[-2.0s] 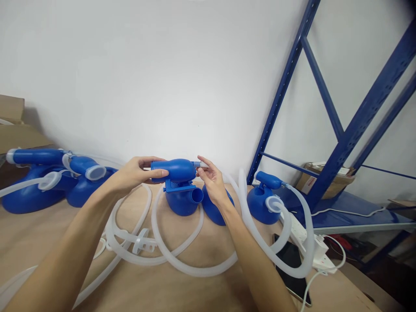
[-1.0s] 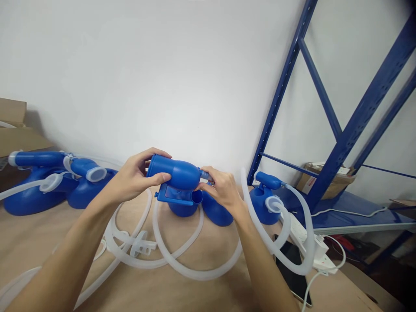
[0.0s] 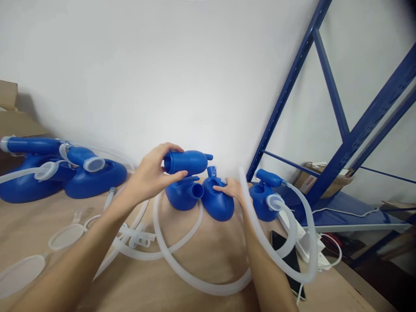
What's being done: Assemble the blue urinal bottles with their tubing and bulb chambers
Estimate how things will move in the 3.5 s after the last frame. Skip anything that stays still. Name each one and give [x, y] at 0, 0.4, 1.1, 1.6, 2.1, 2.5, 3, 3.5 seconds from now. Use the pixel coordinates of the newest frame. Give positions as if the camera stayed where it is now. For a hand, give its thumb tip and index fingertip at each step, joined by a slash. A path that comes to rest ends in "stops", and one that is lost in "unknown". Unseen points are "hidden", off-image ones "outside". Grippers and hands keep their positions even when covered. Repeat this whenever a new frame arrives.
blue bulb chamber: [187, 162] [208, 171] [227, 162] [217, 172] [217, 175] [222, 174] [212, 171] [202, 175]
blue urinal bottle: [218, 200] [228, 199] [240, 206] [236, 214] [235, 215] [239, 214] [234, 215] [230, 223]
left hand: [189, 170]/[183, 152] [206, 181]/[199, 167] [204, 161]/[208, 147] [198, 174]/[203, 178] [202, 167]/[204, 164] [199, 164]/[199, 168] [193, 166]/[196, 156] [190, 162]/[189, 158]
right hand: [213, 186]/[223, 186] [222, 175]/[228, 175] [237, 185]/[231, 178] [229, 192]/[226, 187] [231, 194]/[227, 188] [234, 193]/[233, 189] [228, 191]/[230, 191] [220, 196]/[220, 196]

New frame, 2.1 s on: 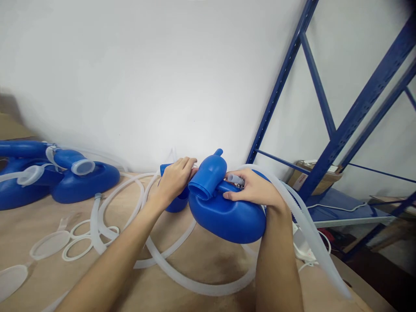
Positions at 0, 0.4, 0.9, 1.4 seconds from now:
blue bulb chamber: [209, 175] [214, 174] [204, 171] [194, 175]
blue urinal bottle: [227, 215] [231, 214] [225, 214] [221, 223]
left hand: [195, 168]/[197, 164] [192, 164]/[192, 169] [186, 167]/[189, 157] [183, 163]/[182, 159]
right hand: [223, 194]/[220, 188] [226, 192]/[225, 189] [220, 191]/[222, 191] [211, 196]/[212, 196]

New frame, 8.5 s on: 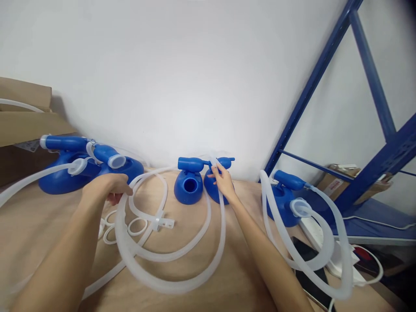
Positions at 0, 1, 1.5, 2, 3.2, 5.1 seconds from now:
translucent corrugated tube: [166, 287] [165, 292] [169, 280] [160, 295] [171, 278] [171, 278]
blue bulb chamber: [289, 180] [289, 180] [289, 180] [289, 180] [293, 182] [260, 188]
translucent corrugated tube: [335, 293] [335, 293] [335, 293] [335, 293] [344, 269] outside
right hand: [212, 166]/[210, 164] [226, 162]/[227, 168] [217, 174]/[214, 175] [216, 200]/[209, 190] [262, 184]/[267, 183] [264, 190]/[266, 185]

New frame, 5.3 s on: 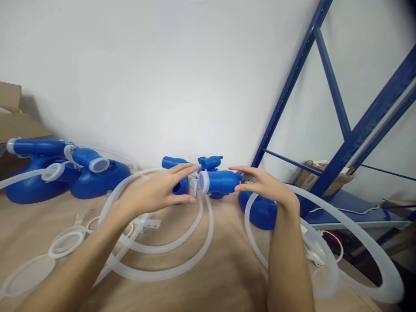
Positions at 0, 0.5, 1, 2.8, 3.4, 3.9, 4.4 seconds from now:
blue bulb chamber: [222, 182] [213, 186] [216, 188] [205, 176] [199, 188] [214, 173] [207, 179]
translucent corrugated tube: [390, 282] [368, 210] [347, 181] [367, 206] [379, 221] [397, 264] [387, 253]
translucent white cap: [203, 182] [189, 188] [193, 190] hidden hidden hidden hidden
white plastic ring: [207, 182] [194, 187] [199, 190] [189, 172] [180, 185] [65, 203] [68, 241]
left hand: [194, 197]/[199, 168] [204, 200]/[198, 179] [204, 193]/[193, 180] [109, 194]/[100, 186] [190, 195]/[172, 198] [102, 194]/[73, 203] [146, 187]/[151, 172]
right hand: [233, 187]/[228, 170] [203, 206]/[203, 171] [205, 205]/[205, 179] [199, 187]/[209, 167] [195, 202]/[198, 174] [209, 188]/[216, 163] [210, 195]/[207, 164]

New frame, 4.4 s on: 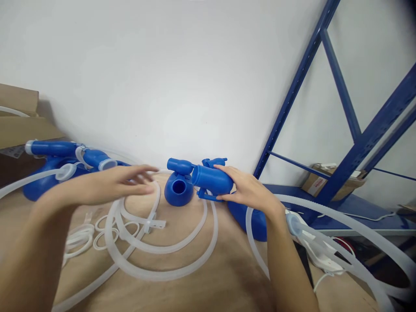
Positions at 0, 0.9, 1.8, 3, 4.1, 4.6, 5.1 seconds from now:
blue bulb chamber: [213, 180] [181, 178] [185, 175] [197, 178] [236, 187] stops
translucent corrugated tube: [400, 260] [371, 249] [367, 212] outside outside outside outside
left hand: [154, 187]/[158, 173] [182, 191]/[178, 162] [188, 180]/[179, 160] [197, 184]/[195, 169] [242, 196]/[229, 179] stops
right hand: [215, 197]/[212, 166] [216, 188]/[210, 169] [207, 181]/[213, 172] [264, 175]/[266, 179] [258, 200]/[255, 199] [273, 215]/[275, 215] [284, 237]/[276, 205]

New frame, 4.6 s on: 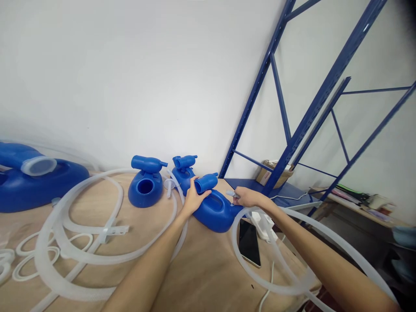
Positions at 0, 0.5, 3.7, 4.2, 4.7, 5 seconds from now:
translucent corrugated tube: [380, 284] [388, 279] [33, 262] outside stops
left hand: [210, 190]/[199, 176] [209, 190]/[198, 177] [55, 199]/[48, 198] [60, 236]/[58, 238] [64, 274]/[81, 250] [186, 252]/[187, 236]
right hand: [234, 204]/[236, 204] [242, 221]/[237, 195] [196, 156]/[193, 159] [165, 184]/[169, 179] [238, 198]/[242, 188] [239, 204]/[244, 202]

